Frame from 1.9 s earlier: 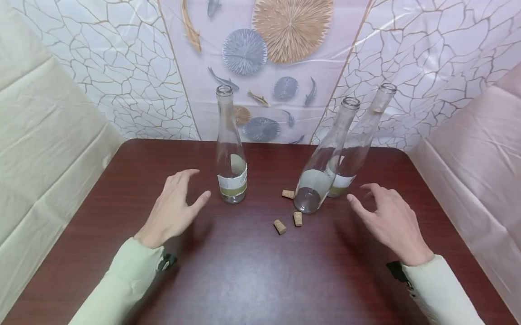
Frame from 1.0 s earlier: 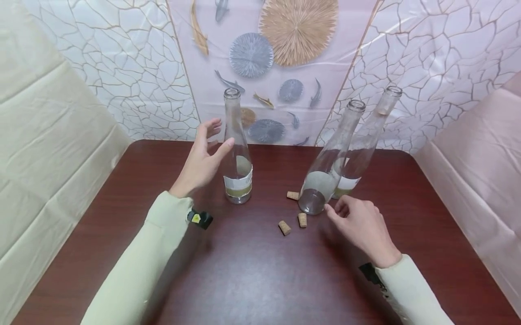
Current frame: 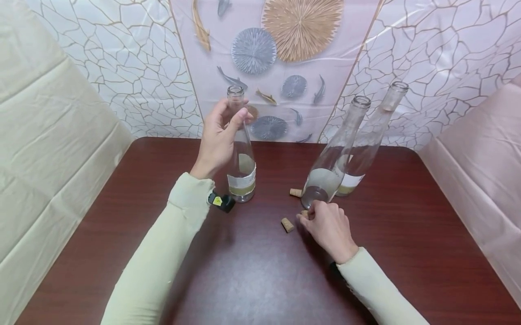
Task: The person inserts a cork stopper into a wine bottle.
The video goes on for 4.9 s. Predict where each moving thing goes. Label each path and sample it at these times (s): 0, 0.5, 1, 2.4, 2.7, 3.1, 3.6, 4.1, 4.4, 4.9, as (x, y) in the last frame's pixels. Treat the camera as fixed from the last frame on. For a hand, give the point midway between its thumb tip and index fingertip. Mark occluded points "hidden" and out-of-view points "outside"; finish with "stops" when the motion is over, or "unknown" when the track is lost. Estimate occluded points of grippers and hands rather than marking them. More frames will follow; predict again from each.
clear glass wine bottle: (240, 154) (243, 161) (246, 166) stops
tan cork stopper: (305, 215) (304, 215) (304, 216) (287, 211) (285, 210) (287, 196) (289, 170) (291, 148) (287, 130) (272, 103)
left hand: (252, 107) (257, 114) (261, 122) (261, 122) (261, 122) (261, 125) stops
right hand: (308, 218) (310, 216) (308, 216) (291, 213) (289, 210) (291, 199) (294, 174) (296, 152) (292, 132) (277, 105)

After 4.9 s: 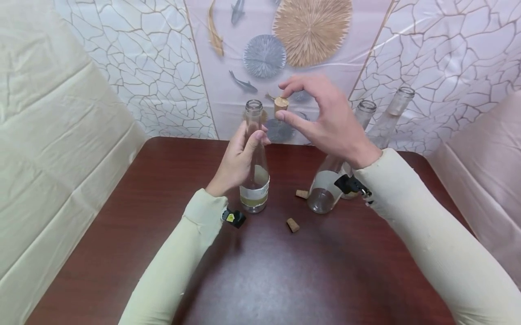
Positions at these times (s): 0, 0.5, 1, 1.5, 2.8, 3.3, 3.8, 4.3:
tan cork stopper: (281, 107) (266, 91) (255, 92) (252, 94) (253, 98) stops
left hand: (269, 130) (269, 130) (267, 132) (267, 131) (262, 139) (263, 146) (262, 151) (264, 164)
right hand: (286, 108) (270, 95) (259, 93) (255, 95) (256, 100) (259, 104) (256, 103) (255, 106)

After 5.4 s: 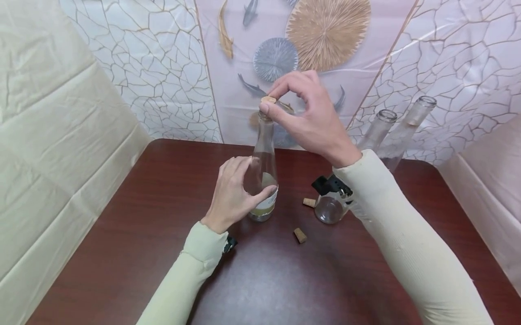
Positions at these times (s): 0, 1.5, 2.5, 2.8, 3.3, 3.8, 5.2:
clear glass wine bottle: (263, 175) (259, 170) (236, 139) (228, 132) stops
clear glass wine bottle: (348, 176) (348, 176) (348, 176) (348, 176) (348, 176) (348, 176) (345, 164)
tan cork stopper: (268, 103) (262, 101) (231, 74) (220, 66) stops
left hand: (272, 175) (268, 169) (243, 136) (237, 127) (237, 122) (346, 164) (363, 160)
right hand: (269, 107) (306, 128) (395, 170) (394, 181) (388, 187) (372, 197) (324, 237)

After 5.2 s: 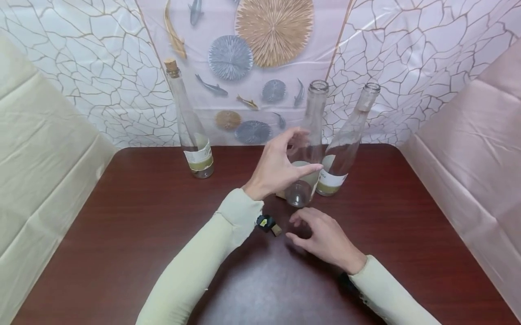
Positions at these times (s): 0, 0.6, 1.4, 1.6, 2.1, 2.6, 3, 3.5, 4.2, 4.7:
clear glass wine bottle: (307, 155) (250, 162) (232, 178) stops
tan cork stopper: (276, 229) (276, 229) (279, 215) (280, 206) (277, 195) (271, 173) (265, 144) (255, 116) (232, 103) (220, 106)
left hand: (320, 150) (265, 160) (245, 175) stops
right hand: (294, 228) (282, 231) (282, 216) (283, 205) (282, 194) (275, 172) (268, 143) (255, 116) (231, 101) (219, 103)

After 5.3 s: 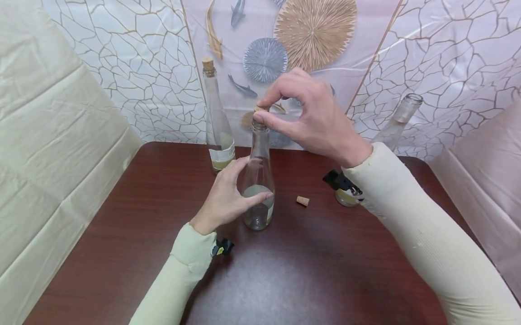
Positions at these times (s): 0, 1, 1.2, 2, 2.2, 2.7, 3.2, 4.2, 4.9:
clear glass wine bottle: (258, 181) (258, 181) (259, 181) (252, 175) (244, 168) (226, 157) (207, 151) (192, 144) (193, 144)
tan cork stopper: (260, 114) (262, 114) (262, 114) (250, 112) (242, 107) (216, 90) (195, 88) (172, 79) (172, 79)
left hand: (271, 177) (272, 177) (273, 178) (266, 172) (258, 168) (239, 152) (220, 146) (205, 136) (195, 136)
right hand: (264, 114) (267, 119) (265, 117) (308, 162) (312, 177) (306, 195) (305, 199) (309, 201) (310, 196)

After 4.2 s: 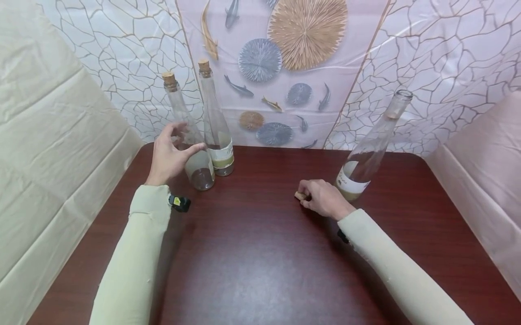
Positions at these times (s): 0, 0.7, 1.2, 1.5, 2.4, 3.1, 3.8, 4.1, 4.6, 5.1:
clear glass wine bottle: (367, 154) (367, 154) (367, 154) (367, 154) (367, 154) (371, 154) (363, 160) (353, 162) (323, 168) (298, 176)
tan cork stopper: (300, 196) (301, 193) (309, 190) (316, 192) (351, 186) (377, 182) (376, 180) (376, 180) (369, 179) (360, 175)
left hand: (202, 135) (192, 136) (236, 148) (267, 150) (347, 150) (376, 154) (369, 160) (358, 164) (327, 169) (303, 177)
right hand: (306, 198) (307, 193) (317, 190) (320, 190) (356, 183) (380, 179) (378, 177) (378, 176) (369, 177) (358, 172)

